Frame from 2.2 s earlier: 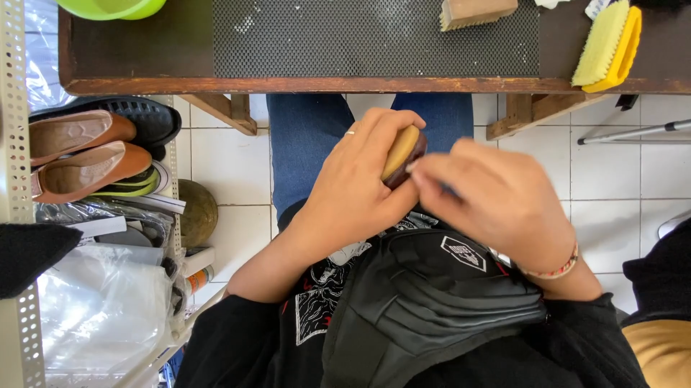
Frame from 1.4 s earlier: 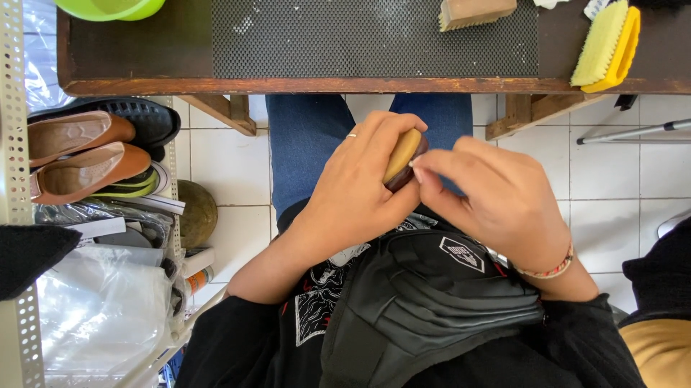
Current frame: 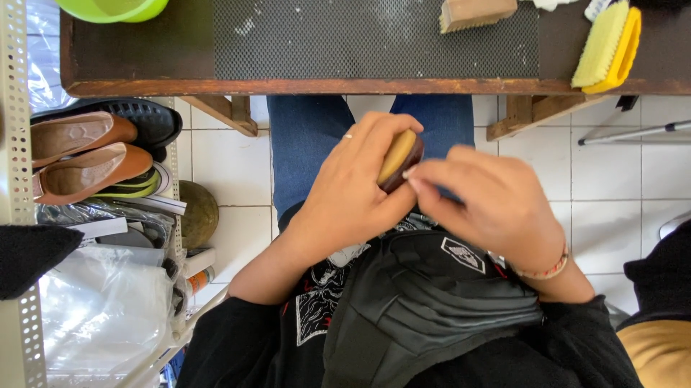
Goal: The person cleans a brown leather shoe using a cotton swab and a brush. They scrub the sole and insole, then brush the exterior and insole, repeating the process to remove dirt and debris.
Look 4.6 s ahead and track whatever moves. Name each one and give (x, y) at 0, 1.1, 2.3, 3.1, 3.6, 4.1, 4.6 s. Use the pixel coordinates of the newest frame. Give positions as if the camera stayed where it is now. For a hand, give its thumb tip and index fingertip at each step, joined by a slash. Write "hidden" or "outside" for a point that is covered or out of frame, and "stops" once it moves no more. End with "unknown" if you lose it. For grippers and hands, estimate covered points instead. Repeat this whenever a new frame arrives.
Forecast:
dark brown leather mule shoe: (399, 162) (370, 169) (370, 177) (382, 185) stops
white cotton swab: (425, 179) (456, 166) (453, 162) (436, 174) (431, 174) (424, 172) (421, 174)
left hand: (418, 176)/(420, 133) (383, 153)/(394, 139) (381, 193)/(401, 155) (394, 203)/(412, 169) (389, 195)/(406, 159) (386, 192)/(405, 155) (382, 192)/(402, 155)
right hand: (417, 181)/(421, 175) (436, 166)/(435, 164) (431, 163)/(432, 161) (416, 175)/(416, 173) (412, 175)/(413, 175) (410, 173)/(407, 167) (408, 174)/(405, 168)

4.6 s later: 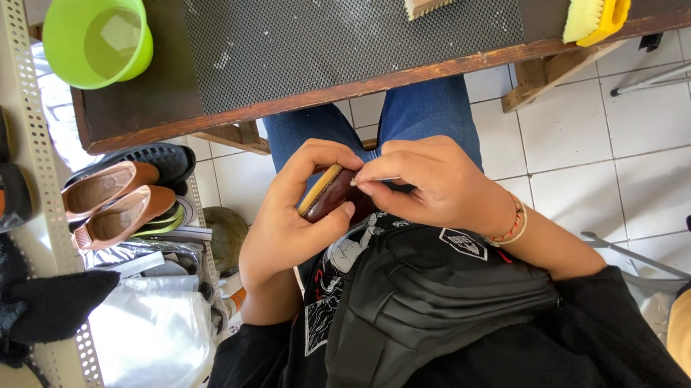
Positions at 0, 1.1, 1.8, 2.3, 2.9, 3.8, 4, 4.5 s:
dark brown leather mule shoe: (335, 197) (330, 197) (320, 200) (340, 208) (339, 225) (334, 218) (329, 216) (323, 220)
white cotton swab: (379, 180) (390, 176) (390, 186) (391, 182) (374, 206) (375, 188) (370, 182) (364, 202)
left hand: (342, 204)/(353, 166) (338, 205)/(349, 169) (297, 174)/(334, 163) (367, 212)/(364, 178) (373, 224)/(376, 192) (359, 227)/(352, 169) (349, 224)/(343, 169) (342, 230)/(339, 183)
right hand: (366, 182)/(361, 177) (375, 181)/(371, 178) (376, 189)/(372, 184) (378, 187)/(376, 183) (374, 209)/(366, 207) (367, 192)/(362, 190) (364, 186)/(358, 187) (362, 205)/(352, 203)

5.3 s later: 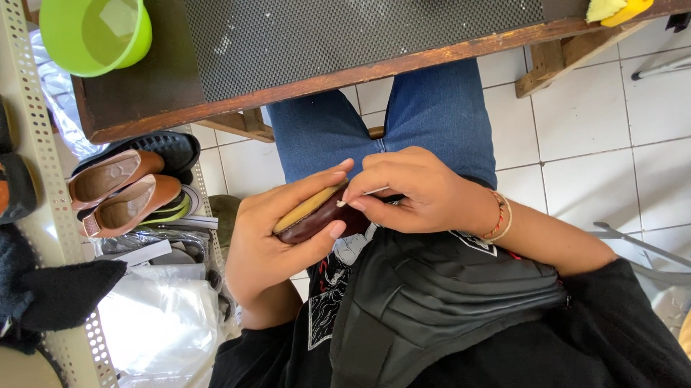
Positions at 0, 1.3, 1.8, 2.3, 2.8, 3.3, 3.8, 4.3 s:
dark brown leather mule shoe: (320, 216) (309, 213) (315, 203) (323, 198) (320, 163) (315, 186) (318, 185) (322, 194)
white cotton swab: (364, 194) (372, 190) (369, 189) (375, 186) (379, 166) (391, 167) (382, 165) (364, 157)
left hand: (343, 225)/(341, 177) (282, 240)/(301, 199) (272, 209)/(279, 209) (289, 223)/(289, 211) (307, 165)/(290, 141) (283, 179)/(289, 132) (305, 145)/(288, 149) (264, 154)/(304, 161)
right hand: (357, 201)/(349, 198) (366, 200)/(355, 195) (362, 199)/(352, 195) (364, 195)/(357, 191) (374, 171)/(371, 163) (384, 163)/(377, 158) (379, 165)/(369, 159) (358, 159)/(349, 151)

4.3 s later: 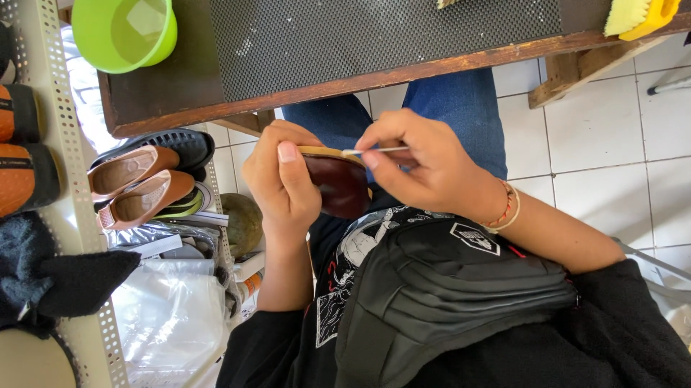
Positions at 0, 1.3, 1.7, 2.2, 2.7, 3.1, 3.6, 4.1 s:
dark brown leather mule shoe: (333, 183) (328, 180) (328, 180) (329, 181) (324, 182) (316, 180) stops
white cotton swab: (375, 150) (373, 163) (372, 165) (370, 163) (369, 167) (364, 168) (360, 160) (359, 160)
left hand: (279, 141)/(316, 152) (262, 141)/(301, 150) (263, 139)/(301, 150) (269, 141)/(305, 151) (257, 142)/(295, 152) (240, 142)/(279, 150) (234, 143)/(275, 149) (242, 139)/(281, 148)
right hand: (368, 151)/(360, 143) (365, 162)/(358, 163) (366, 167)/(356, 164) (364, 166)/(357, 160) (362, 169)/(360, 166) (358, 170)/(357, 168) (355, 163)/(356, 164) (352, 161)/(349, 164)

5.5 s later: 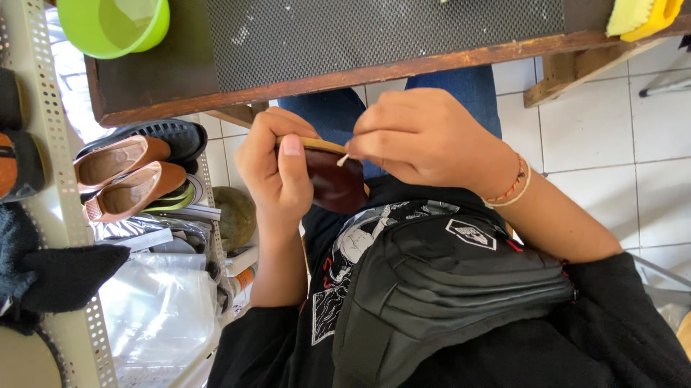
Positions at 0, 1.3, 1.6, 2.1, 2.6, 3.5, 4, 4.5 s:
dark brown leather mule shoe: (331, 178) (328, 165) (316, 168) (324, 144) (354, 139) (364, 121) (353, 105) (352, 111)
white cotton swab: (350, 153) (339, 157) (360, 98) (414, 32) (394, 31) stops
wooden bristle brush: hidden outside outside outside (430, 17) (365, 73) (314, 141) (294, 151)
left hand: (286, 135)/(310, 142) (288, 117)/(314, 127) (268, 137)/(305, 129) (270, 140)/(315, 118) (304, 132)/(351, 131) (345, 140)/(349, 94) (321, 130)/(341, 88) (311, 129)/(343, 91)
right hand: (360, 147)/(356, 156) (357, 143)/(367, 149) (376, 91)/(377, 96) (416, 25)/outside unknown

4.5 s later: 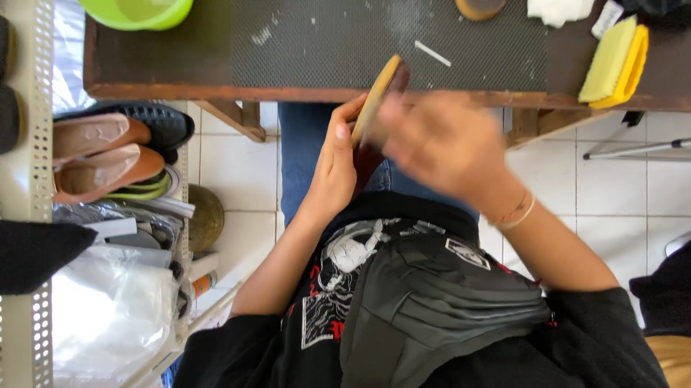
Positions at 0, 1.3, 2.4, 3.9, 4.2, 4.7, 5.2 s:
dark brown leather mule shoe: (377, 116) (400, 166) (361, 156) (327, 132) (333, 118) (334, 115) (347, 128)
wooden bristle brush: (391, 127) (480, 109) (424, 123) (389, 115) (412, 106) (444, 110) (442, 112)
left hand: (340, 126)/(367, 97) (364, 167)/(400, 129) (326, 123)/(370, 121) (277, 83)/(324, 93) (274, 96)/(326, 110) (285, 77)/(367, 107) (301, 83)/(379, 113)
right hand: (392, 142)/(391, 105) (487, 132)/(494, 70) (414, 151)/(416, 108) (388, 142)/(390, 101) (407, 123)/(403, 93) (448, 103)/(446, 74) (449, 104)/(435, 79)

